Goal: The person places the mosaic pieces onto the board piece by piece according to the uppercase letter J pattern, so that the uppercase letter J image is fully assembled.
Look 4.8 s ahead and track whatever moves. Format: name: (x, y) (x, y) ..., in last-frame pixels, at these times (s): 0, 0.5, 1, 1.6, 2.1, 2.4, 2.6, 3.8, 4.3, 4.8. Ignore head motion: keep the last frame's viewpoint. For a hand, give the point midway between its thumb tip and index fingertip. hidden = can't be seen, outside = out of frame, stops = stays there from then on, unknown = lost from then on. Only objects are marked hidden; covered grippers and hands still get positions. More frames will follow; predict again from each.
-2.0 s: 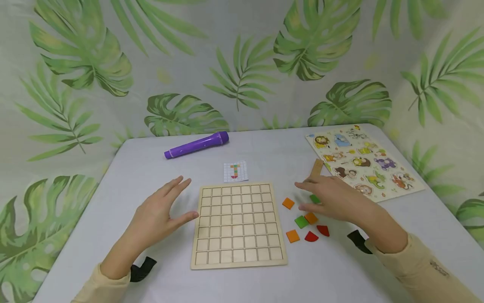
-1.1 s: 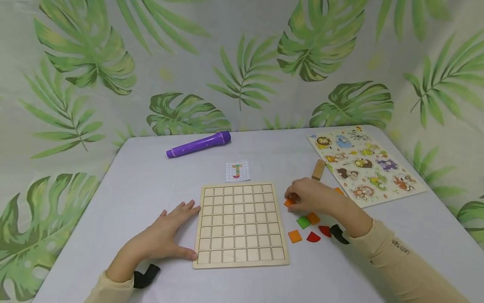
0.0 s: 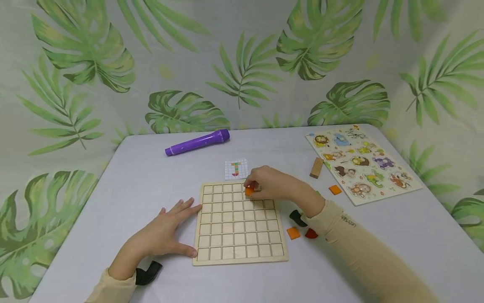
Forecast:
orange square tile: (249, 192) (231, 196) (228, 197) stops
right hand: (251, 193) (233, 195) (230, 198) (229, 198) (229, 199) (228, 198) (229, 196) (303, 189) (316, 197) (319, 199)

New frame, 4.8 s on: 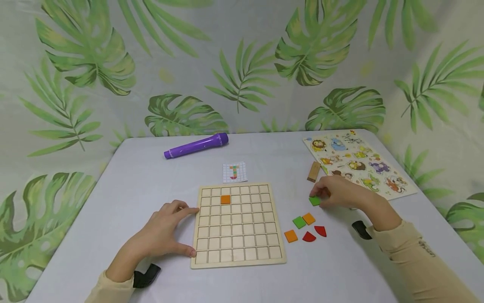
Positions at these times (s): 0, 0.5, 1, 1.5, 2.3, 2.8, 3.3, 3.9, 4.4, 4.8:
green square tile: (315, 201) (313, 199) (300, 195) (275, 192) (240, 197) (236, 199) stops
right hand: (316, 202) (314, 201) (303, 196) (279, 193) (244, 197) (240, 199) (239, 200) (250, 194) (286, 185) (317, 185)

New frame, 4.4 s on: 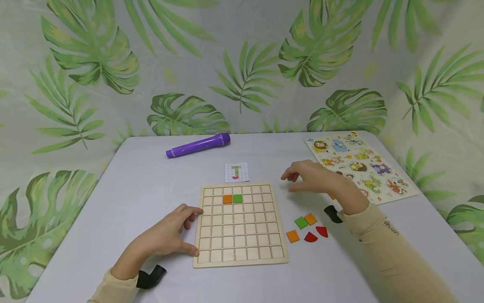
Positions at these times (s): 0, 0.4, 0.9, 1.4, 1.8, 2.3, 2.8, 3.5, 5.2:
orange square tile: (333, 196) (333, 196) (333, 194) (334, 195) (333, 195) (325, 193) (307, 187) (268, 186) (247, 197)
right hand: (288, 185) (319, 185) (333, 194) (334, 196) (334, 196) (326, 194) (310, 188) (270, 187) (250, 198)

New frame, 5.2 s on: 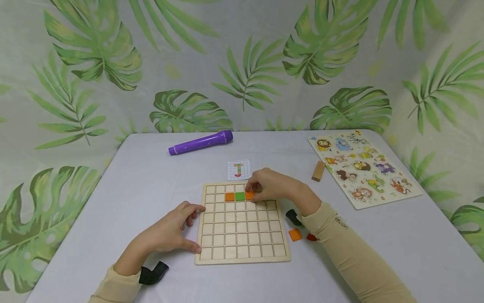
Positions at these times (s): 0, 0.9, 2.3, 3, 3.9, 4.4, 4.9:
orange square tile: (295, 235) (295, 235) (296, 233) (277, 216) (245, 207) (240, 206) (240, 206)
right hand: (252, 197) (282, 207) (296, 234) (279, 219) (247, 209) (242, 207) (243, 207)

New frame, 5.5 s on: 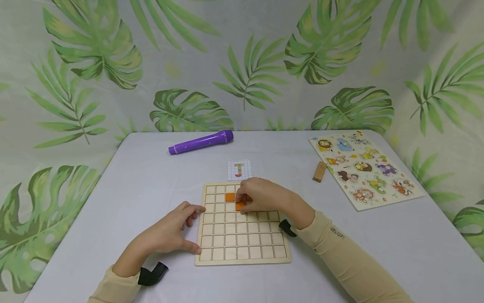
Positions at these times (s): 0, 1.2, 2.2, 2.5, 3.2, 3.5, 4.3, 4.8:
green square tile: hidden (304, 222) (304, 222) (303, 221) (296, 218) (282, 214) (248, 213) (242, 215)
right hand: (243, 208) (299, 208) (304, 224) (303, 224) (298, 219) (284, 216) (250, 214) (245, 216)

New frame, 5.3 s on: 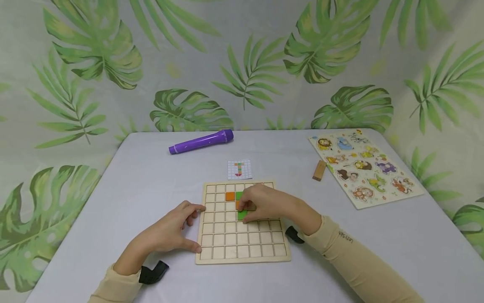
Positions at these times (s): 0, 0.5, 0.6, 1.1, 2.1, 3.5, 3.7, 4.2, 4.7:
orange square tile: (313, 216) (313, 216) (313, 216) (313, 216) (313, 216) (314, 217) (314, 217) (305, 212) (284, 208)
right hand: (244, 217) (244, 218) (244, 218) (244, 217) (294, 209) (317, 217) (316, 217) (310, 212) (290, 208)

